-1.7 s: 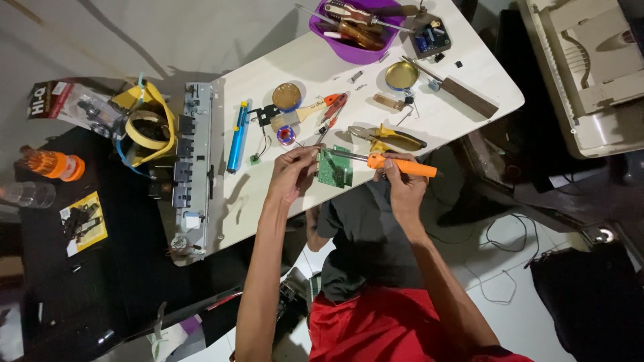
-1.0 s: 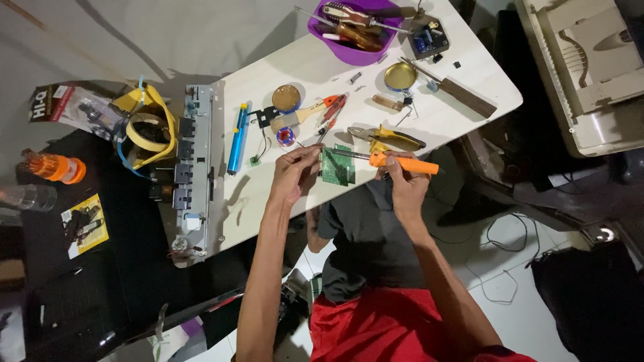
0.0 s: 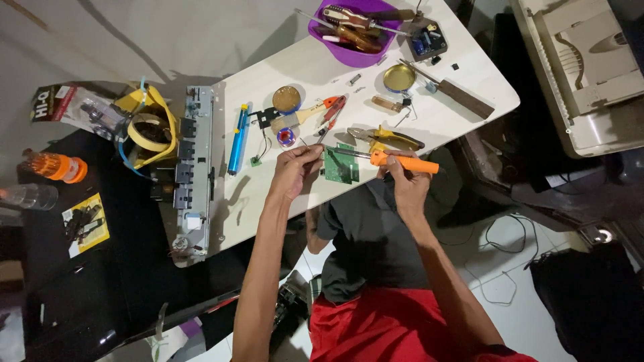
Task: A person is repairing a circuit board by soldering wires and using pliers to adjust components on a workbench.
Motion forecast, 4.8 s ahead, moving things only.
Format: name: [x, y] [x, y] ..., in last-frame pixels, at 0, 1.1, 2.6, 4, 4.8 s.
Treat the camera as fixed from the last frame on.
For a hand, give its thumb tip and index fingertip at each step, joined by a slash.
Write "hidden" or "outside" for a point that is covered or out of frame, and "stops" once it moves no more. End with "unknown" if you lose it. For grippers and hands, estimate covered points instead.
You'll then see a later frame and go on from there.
orange soldering iron: [389, 160] [392, 156] [359, 144] [358, 155] [358, 153]
green circuit board: [341, 164] [343, 161] [345, 163] [345, 174] [345, 177]
left hand: [322, 150]/[320, 149] [325, 147]/[321, 144] [328, 149]/[326, 146] [326, 161]/[324, 159] [330, 161]/[327, 156]
right hand: [384, 156]/[385, 155] [395, 152]/[391, 156] [330, 176]/[348, 141] [338, 187]/[356, 160] [339, 195]/[356, 160]

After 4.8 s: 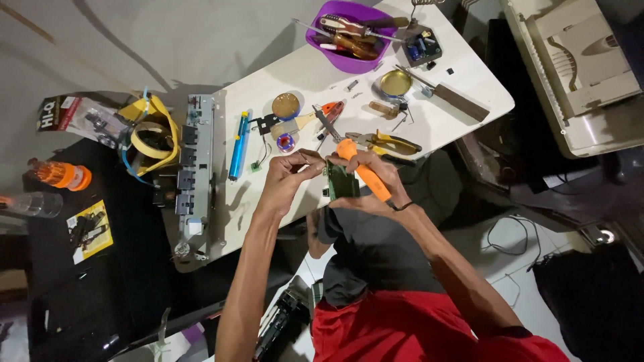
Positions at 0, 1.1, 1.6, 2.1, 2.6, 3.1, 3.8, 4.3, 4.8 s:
orange soldering iron: [353, 158] [361, 155] [358, 156] [353, 167] [353, 161] [354, 159] [369, 155] stops
green circuit board: [341, 181] [338, 178] [337, 182] [337, 194] [336, 190] [374, 187] [383, 190] stops
left hand: [326, 166]/[324, 161] [325, 166]/[328, 155] [321, 167]/[321, 164] [318, 179]/[321, 177] [318, 178]/[318, 170] [327, 179]/[329, 170] [345, 172]/[349, 164] stops
right hand: [335, 199]/[351, 165] [336, 206]/[356, 157] [329, 195]/[347, 166] [346, 215]/[360, 185] [334, 206]/[352, 174] [361, 204]/[394, 161] [431, 177]/[391, 164] [417, 173]/[381, 154] [419, 174]/[386, 158]

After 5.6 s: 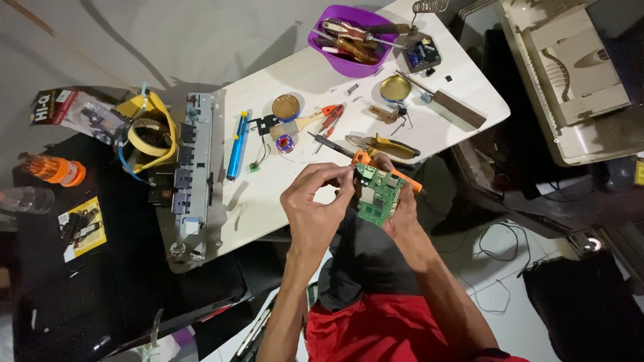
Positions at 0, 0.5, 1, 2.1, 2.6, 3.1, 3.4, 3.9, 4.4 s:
orange soldering iron: [367, 160] [367, 160] [368, 160] [382, 160] [361, 162] [364, 165] [369, 165] [380, 171] [373, 175]
green circuit board: [377, 195] [378, 195] [379, 195] [350, 182] [341, 184] [340, 186] [351, 194] stops
left hand: [349, 173]/[352, 166] [349, 173]/[351, 166] [351, 173]/[353, 166] [337, 172]/[338, 174] [327, 171]/[325, 178] [325, 175]/[325, 175] [332, 175]/[333, 176] [334, 181]/[339, 178] [337, 179]/[335, 173]
right hand: [419, 183]/[385, 167] [416, 179]/[380, 159] [418, 179]/[386, 165] [350, 208]/[380, 181] [336, 203]/[358, 180] [341, 211]/[366, 185] [355, 212]/[374, 180] [366, 219]/[387, 192] [336, 223]/[364, 194]

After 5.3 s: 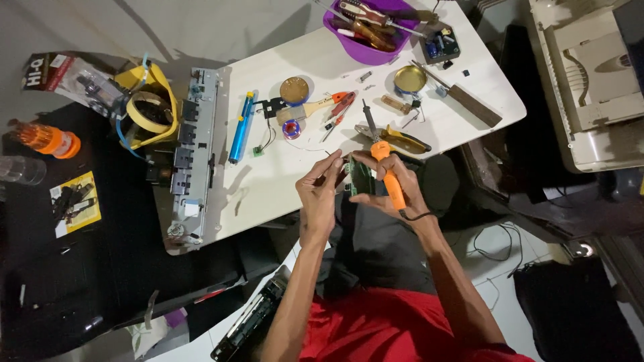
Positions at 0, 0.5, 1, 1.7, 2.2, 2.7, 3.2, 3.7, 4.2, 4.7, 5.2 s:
orange soldering iron: [383, 158] [365, 157] [359, 156] [358, 156] [359, 155] [358, 155] [357, 153] [402, 152] [402, 162] [397, 151] [393, 152]
green circuit board: [359, 177] [347, 177] [342, 174] [339, 174] [341, 174] [339, 175] [338, 173] [340, 169] [340, 169] [337, 164] [336, 163]
left hand: [340, 161]/[338, 149] [327, 162]/[323, 155] [325, 163]/[325, 157] [323, 162]/[323, 157] [323, 165]/[322, 158] [325, 164]/[325, 158] [323, 160]/[323, 154] [320, 161]/[321, 156] [322, 160]/[321, 153] [320, 151]/[319, 144] [318, 150]/[318, 145]
right hand: [352, 191]/[372, 175] [340, 195]/[347, 157] [335, 196]/[341, 158] [331, 183]/[347, 172] [330, 196]/[350, 172] [333, 195]/[338, 153] [326, 192]/[343, 163] [421, 161]/[416, 127] [401, 161]/[402, 149] [400, 144]/[394, 137] [395, 145]/[389, 143]

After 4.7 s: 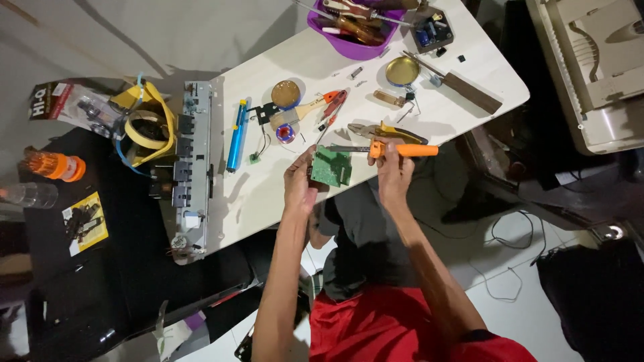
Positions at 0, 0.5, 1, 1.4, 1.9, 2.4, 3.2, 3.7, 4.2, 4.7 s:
orange soldering iron: [386, 150] [383, 151] [382, 152] [381, 151] [381, 151] [381, 153] [379, 157] [379, 155] [378, 158] [373, 163]
right hand: [389, 142]/[382, 135] [384, 144]/[378, 143] [384, 146]/[377, 143] [382, 144]/[374, 141] [382, 144]/[373, 140] [383, 146]/[375, 143] [374, 152]/[374, 148] [371, 151]/[372, 147] [370, 155]/[372, 147] [362, 163]/[364, 148]

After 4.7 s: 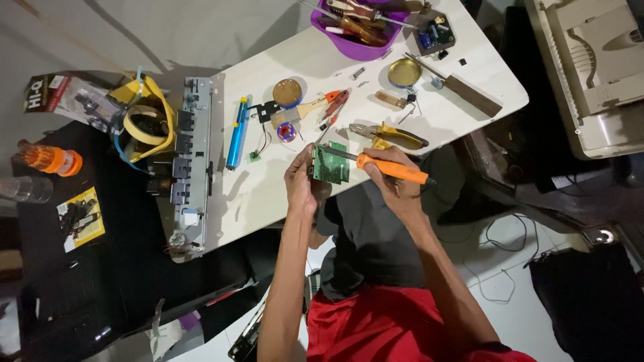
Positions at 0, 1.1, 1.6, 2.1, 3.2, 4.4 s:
orange soldering iron: [374, 164] [392, 156] [466, 126] [479, 131] [531, 24] outside
left hand: [310, 152]/[310, 147] [312, 148]/[312, 146] [291, 157]/[286, 152] [296, 154]/[293, 145] [279, 155]/[277, 150] [277, 159]/[275, 155]
right hand: [363, 163]/[366, 148] [387, 154]/[394, 147] [467, 119]/[470, 106] [486, 129]/[486, 116] [535, 12]/[529, 10] outside

